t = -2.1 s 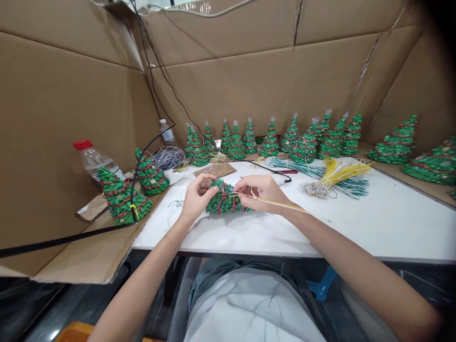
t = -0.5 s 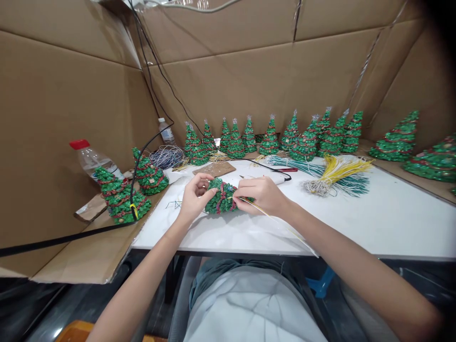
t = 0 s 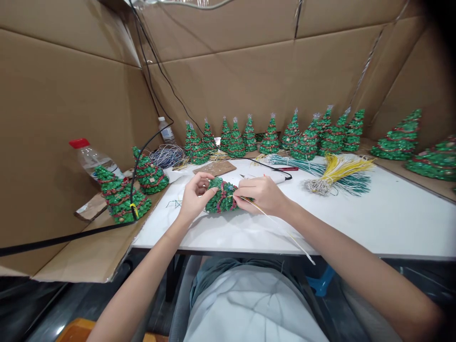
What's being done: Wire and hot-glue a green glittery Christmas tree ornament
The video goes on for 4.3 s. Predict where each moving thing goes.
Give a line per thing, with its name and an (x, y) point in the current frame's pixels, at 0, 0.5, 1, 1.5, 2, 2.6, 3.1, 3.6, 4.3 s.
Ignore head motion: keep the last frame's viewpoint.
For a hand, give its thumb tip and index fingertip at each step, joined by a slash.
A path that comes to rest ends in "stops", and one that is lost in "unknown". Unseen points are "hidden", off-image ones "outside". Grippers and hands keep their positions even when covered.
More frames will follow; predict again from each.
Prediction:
yellow and white wire strand: (278, 226) (279, 232) (275, 237) (273, 240) (270, 244) (267, 247) (264, 242) (266, 242) (304, 201)
left hand: (218, 189)/(214, 180) (218, 189)/(213, 181) (218, 190)/(214, 181) (218, 191)/(214, 181) (218, 190)/(214, 182) (217, 192)/(217, 182) (224, 206)/(220, 175) stops
right hand: (238, 196)/(238, 202) (239, 200)/(242, 206) (237, 200)/(239, 206) (235, 199)/(235, 203) (235, 200)/(235, 204) (233, 200)/(233, 204) (234, 197)/(233, 202) (234, 196)/(233, 202) (275, 169)/(276, 173)

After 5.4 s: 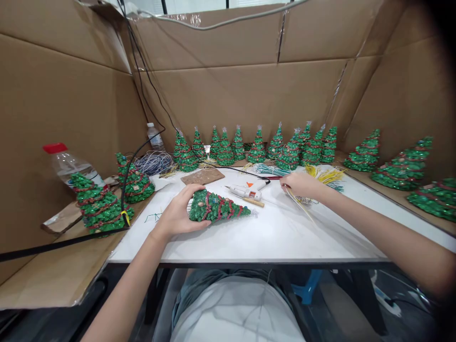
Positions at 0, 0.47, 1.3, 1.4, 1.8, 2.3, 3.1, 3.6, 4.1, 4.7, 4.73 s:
yellow and white wire strand: (304, 209) (299, 213) hidden hidden hidden hidden hidden hidden (287, 210) stops
white hot glue gun: (247, 191) (247, 191) (236, 176) (235, 176) (231, 180) stops
wooden-handled awl: (254, 201) (254, 201) (254, 201) (254, 201) (245, 203) (228, 198) (201, 209) hidden hidden hidden hidden
left hand: (208, 220)/(205, 190) (209, 220)/(205, 189) (209, 221)/(205, 190) (208, 220)/(205, 190) (209, 220)/(205, 189) (210, 220)/(206, 189) (212, 220)/(207, 190) (212, 219)/(207, 191) (214, 216)/(208, 191) stops
right hand: (285, 186)/(285, 190) (289, 187)/(281, 186) (249, 179)/(250, 175) (249, 178)/(249, 174) (241, 202)/(245, 199) (240, 194)/(243, 197) (227, 210)/(226, 212) (224, 203)/(225, 210) (215, 201)/(221, 211) (224, 208)/(222, 214) (222, 208)/(221, 215)

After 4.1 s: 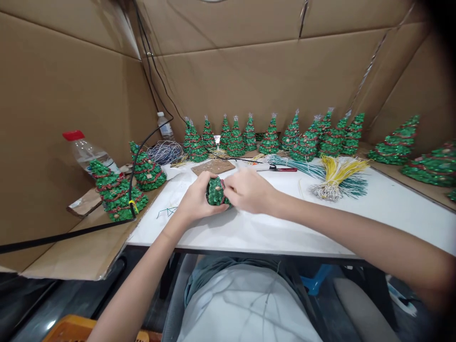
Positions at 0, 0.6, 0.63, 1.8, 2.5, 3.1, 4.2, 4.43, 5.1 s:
green glittery Christmas tree ornament: (218, 192) (224, 191) (223, 190) (227, 193) stops
wooden-handled awl: (250, 194) (246, 199) (243, 200) (244, 186) (243, 182) hidden (257, 189) (261, 183) (268, 186)
right hand: (228, 189)/(234, 199) (238, 197)/(235, 203) (235, 197)/(234, 204) (242, 183)/(238, 190) (241, 179)/(237, 186) (230, 181)/(231, 192) (245, 190)/(239, 196) (247, 183)/(243, 191) (262, 185)/(255, 189)

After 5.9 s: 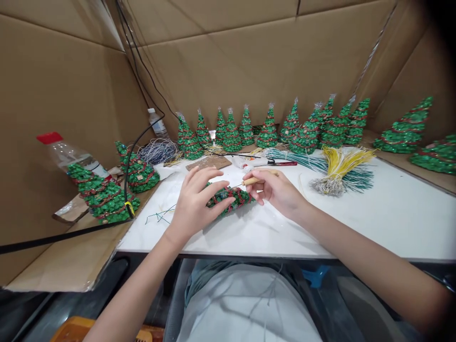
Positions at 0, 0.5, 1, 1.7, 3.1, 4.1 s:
green glittery Christmas tree ornament: (227, 197) (227, 200) (222, 200) (223, 199) (216, 189) (219, 195)
wooden-handled awl: (256, 179) (257, 177) (265, 171) (271, 179) (229, 213) (242, 189)
left hand: (230, 198)/(229, 187) (221, 192)/(222, 194) (176, 164)/(173, 163) (217, 202)/(212, 177) (212, 187)/(213, 180) (212, 188)/(213, 180)
right hand: (251, 173)/(244, 181) (256, 168)/(249, 177) (265, 162)/(258, 170) (264, 177)/(257, 180) (221, 209)/(224, 217) (230, 189)/(237, 203)

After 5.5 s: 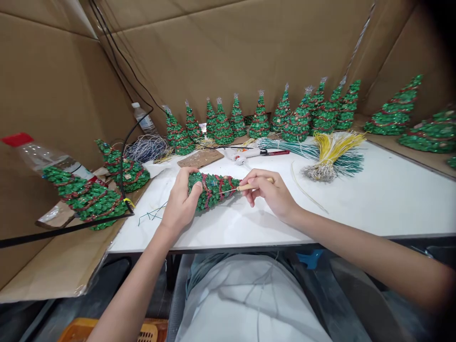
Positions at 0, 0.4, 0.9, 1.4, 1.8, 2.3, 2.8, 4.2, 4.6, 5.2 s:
green glittery Christmas tree ornament: (212, 189) (212, 189) (215, 188) (205, 182) (212, 188) (210, 188) (202, 187) (205, 189) (211, 188) (212, 188)
wooden-handled awl: (252, 185) (252, 190) (248, 208) (213, 210) (249, 204) (234, 186) (217, 204) (225, 189) (221, 211) (222, 214)
right hand: (249, 182)/(243, 188) (246, 186)/(240, 194) (236, 205)/(229, 209) (207, 205)/(213, 211) (234, 206)/(226, 207) (228, 185)/(226, 192) (211, 203)/(216, 211) (198, 199)/(223, 212) (209, 220)/(228, 224) (204, 221)/(229, 223)

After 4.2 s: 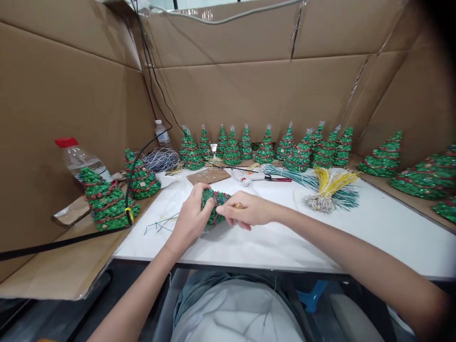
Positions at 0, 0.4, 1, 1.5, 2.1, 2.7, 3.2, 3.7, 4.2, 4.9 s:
wooden-handled awl: (238, 206) (232, 227) (233, 230) (244, 217) (246, 214) (248, 214) (256, 210) (255, 212) (255, 218) (270, 181)
right hand: (215, 212)/(234, 227) (220, 234)/(237, 240) (217, 234)/(238, 239) (237, 223)/(248, 233) (233, 212)/(237, 222) (240, 216)/(236, 217) (248, 212)/(243, 215) (247, 215)/(242, 217) (247, 220)/(241, 221) (265, 182)/(261, 182)

